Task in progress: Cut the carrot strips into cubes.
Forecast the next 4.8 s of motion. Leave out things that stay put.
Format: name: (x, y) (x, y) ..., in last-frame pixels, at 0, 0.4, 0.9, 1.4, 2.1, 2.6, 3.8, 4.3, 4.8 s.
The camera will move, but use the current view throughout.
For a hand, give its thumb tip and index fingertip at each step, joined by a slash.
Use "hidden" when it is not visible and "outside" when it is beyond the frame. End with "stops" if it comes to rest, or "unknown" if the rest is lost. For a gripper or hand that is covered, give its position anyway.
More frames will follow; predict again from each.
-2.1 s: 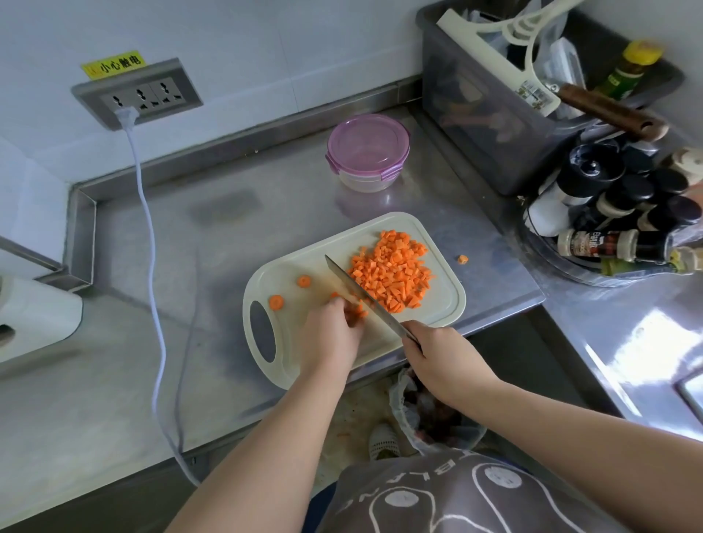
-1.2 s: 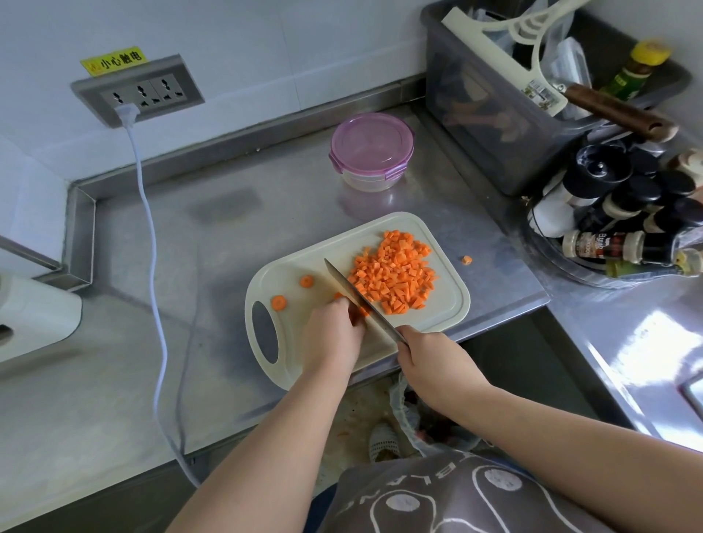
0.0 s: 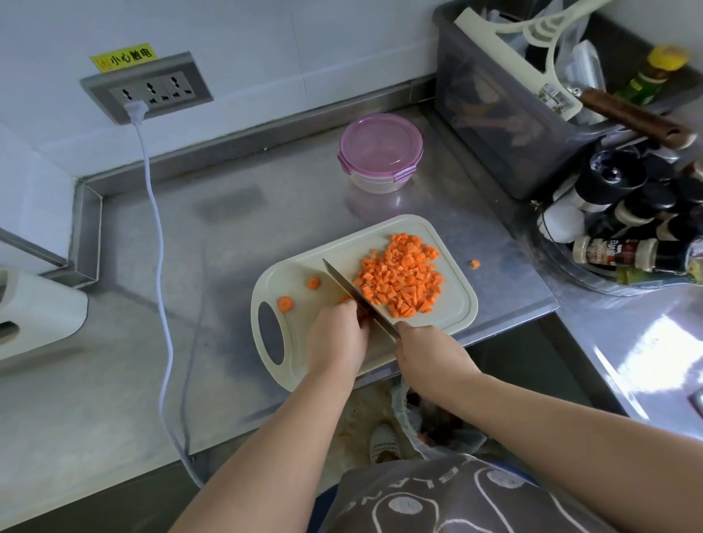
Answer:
kitchen knife with black handle: (380, 319) (405, 279) (440, 295) (419, 277) (403, 289) (372, 316) (363, 308) stops
bunch of carrot strips: (362, 313) (379, 301) hidden hidden hidden hidden hidden hidden hidden
thick carrot piece cut into strips: (344, 299) (344, 299) (344, 299) (344, 299) (345, 314) (342, 311) (346, 305) stops
left hand: (365, 310)/(357, 310) (377, 295)/(374, 296) (355, 261)/(385, 256) (299, 260)/(320, 244) (337, 315)/(351, 304) (344, 311)/(335, 303) (345, 308)/(345, 304) (347, 305)/(346, 300) (349, 302)/(345, 300)
right hand: (405, 341)/(397, 339) (424, 290)/(417, 287) (449, 312)/(440, 290) (436, 286)/(425, 268) (411, 301)/(415, 320) (381, 331)/(378, 339) (379, 323)/(377, 327) (381, 326)/(377, 329) (384, 332)/(378, 329)

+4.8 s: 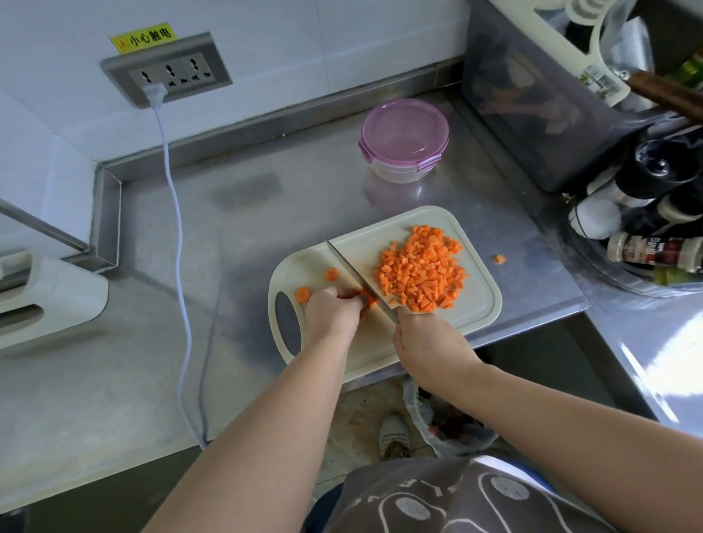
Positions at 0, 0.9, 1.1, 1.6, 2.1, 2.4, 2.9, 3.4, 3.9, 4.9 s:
kitchen knife with black handle: (383, 304) (382, 303) (382, 305) (380, 303) (379, 305) (377, 304) (391, 319) (405, 340) (435, 343) (433, 303)
thick carrot piece cut into strips: (368, 299) (367, 299) (366, 301) (367, 300) (367, 302) (366, 305) (375, 309) (372, 323) stops
left hand: (367, 295)/(364, 293) (363, 297)/(364, 294) (362, 299)/(364, 294) (363, 296)/(364, 293) (363, 296)/(362, 293) (362, 295)/(361, 293) (264, 279)/(268, 271) (372, 329)/(381, 312) (353, 296)/(360, 290) (370, 327)/(370, 307)
right hand: (404, 327)/(396, 324) (398, 320)/(395, 323) (395, 321)/(394, 324) (394, 321)/(392, 321) (396, 323)/(392, 320) (395, 322)/(390, 316) (414, 331)/(401, 311) (442, 350)/(418, 334) (474, 338)/(450, 335) (457, 321)/(440, 320)

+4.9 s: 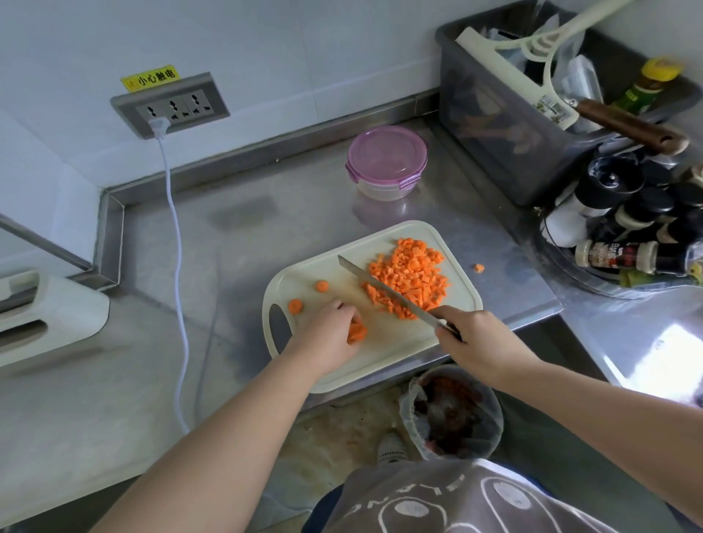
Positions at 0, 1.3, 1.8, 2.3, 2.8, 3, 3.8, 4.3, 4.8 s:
kitchen knife with black handle: (416, 309) (381, 328) (383, 325) (388, 313) (389, 312) (387, 319) (375, 318) (384, 315) (376, 318)
thick carrot piece cut into strips: (356, 331) (358, 331) (357, 324) (363, 311) (362, 313) stops
left hand: (359, 334)/(359, 316) (361, 335)/(345, 314) (364, 323)/(354, 315) (362, 315)/(346, 303) (365, 321)/(348, 300) (360, 316)/(350, 306) stops
right hand: (439, 325)/(423, 325) (396, 341)/(386, 345) (398, 339)/(391, 348) (402, 327)/(406, 343) (405, 326)/(408, 342) (400, 333)/(401, 344) (393, 341)/(386, 333) (403, 338)/(395, 330) (395, 341)/(389, 335)

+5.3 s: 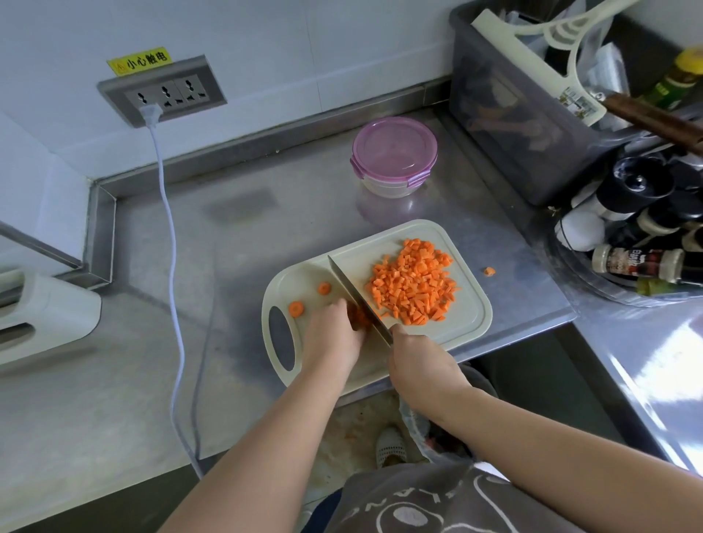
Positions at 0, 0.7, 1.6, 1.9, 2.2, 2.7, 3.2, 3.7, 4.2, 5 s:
kitchen knife with black handle: (378, 323) (424, 291) (422, 248) (423, 259) (416, 278) (417, 287) (408, 301) (402, 307) (400, 313) (381, 330)
larger round carrot slice: (297, 309) (297, 309) (297, 310) (347, 324) (356, 326) (356, 326) (356, 328) (338, 322) (339, 321) (344, 315)
smaller round carrot slice: (324, 288) (324, 288) (324, 288) (324, 288) (324, 288) (327, 299) (357, 325) (340, 319) (339, 320) (344, 313)
left hand: (363, 316)/(351, 309) (286, 253)/(298, 235) (298, 314)/(298, 305) (356, 322)/(357, 313) (337, 312)/(337, 304) (326, 297)/(327, 288) (360, 330)/(361, 315) (344, 322)/(339, 317) (351, 321)/(333, 308) (346, 310)/(340, 309)
right hand: (401, 350)/(394, 339) (446, 307)/(437, 289) (432, 265)/(425, 249) (432, 276)/(427, 261) (427, 293)/(422, 279) (427, 305)/(422, 290) (417, 317)/(412, 305) (410, 323)/(405, 312) (409, 328)/(402, 317) (390, 342)/(383, 336)

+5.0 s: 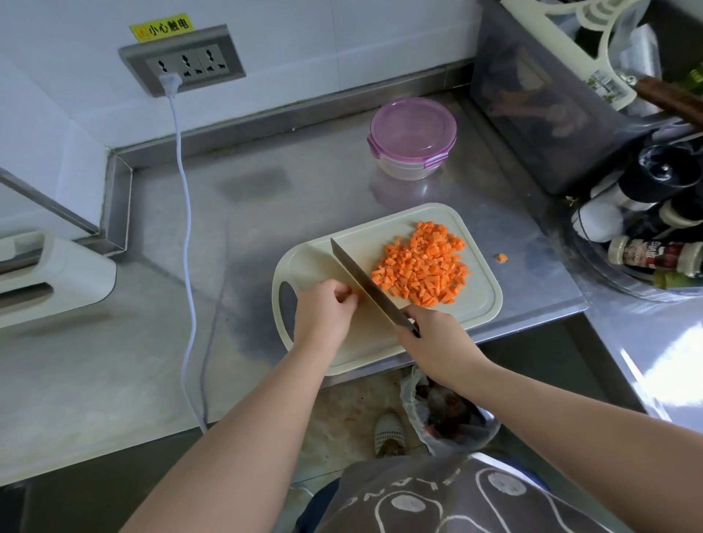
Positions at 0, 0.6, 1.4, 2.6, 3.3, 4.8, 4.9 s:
kitchen knife with black handle: (390, 309) (381, 307) (373, 304) (371, 304) (376, 303) (381, 295) (388, 296)
left hand: (356, 288)/(350, 287) (355, 289)/(353, 290) (356, 291)/(355, 294) (356, 288)/(353, 294) (355, 290)/(355, 293) (327, 288)/(330, 287) (296, 279)/(303, 276)
right hand: (398, 321)/(391, 316) (396, 321)/(391, 319) (393, 324)/(383, 312) (393, 329)/(386, 314) (398, 321)/(389, 316) (397, 306)/(394, 313) (404, 307)/(399, 309)

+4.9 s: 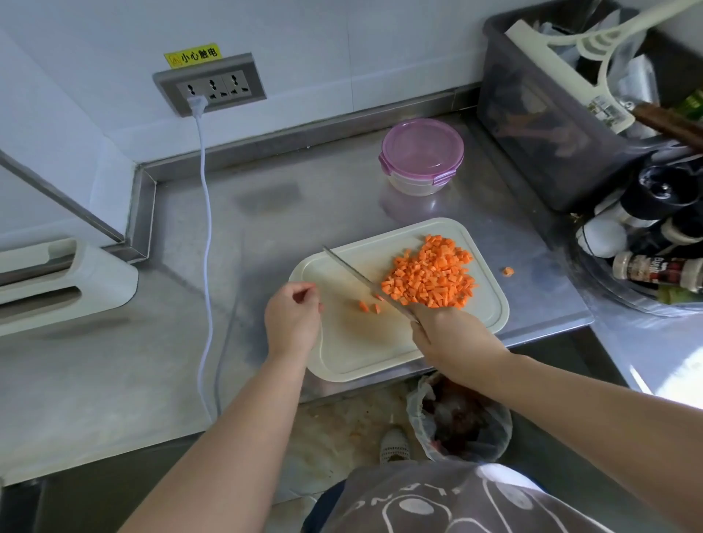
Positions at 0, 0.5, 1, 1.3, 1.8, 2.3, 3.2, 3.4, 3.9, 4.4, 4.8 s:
kitchen knife with black handle: (398, 306) (406, 340) (440, 335) (464, 279) (466, 279) (454, 281) (451, 283) (450, 282) (456, 283) (461, 283) (439, 287)
larger round carrot slice: (364, 307) (350, 306) (337, 305) (358, 324) (359, 328) (359, 328) (360, 327) (358, 327) (365, 325) stops
left hand: (310, 288)/(316, 285) (377, 326)/(380, 310) (340, 308)/(342, 302) (365, 326)/(366, 322) (356, 306)/(360, 305) (352, 311)/(357, 301) (358, 315)/(366, 315) (364, 334)/(365, 305) (372, 298)/(384, 295) (373, 298)/(377, 283) (376, 294)/(370, 296)
right hand: (413, 316)/(408, 318) (445, 353)/(414, 334) (472, 342)/(450, 329) (492, 296)/(472, 276) (488, 291)/(466, 273) (474, 291)/(454, 274) (465, 293)/(448, 275) (466, 294)/(450, 277) (471, 291)/(455, 275) (480, 296)/(461, 277) (458, 304)/(440, 294)

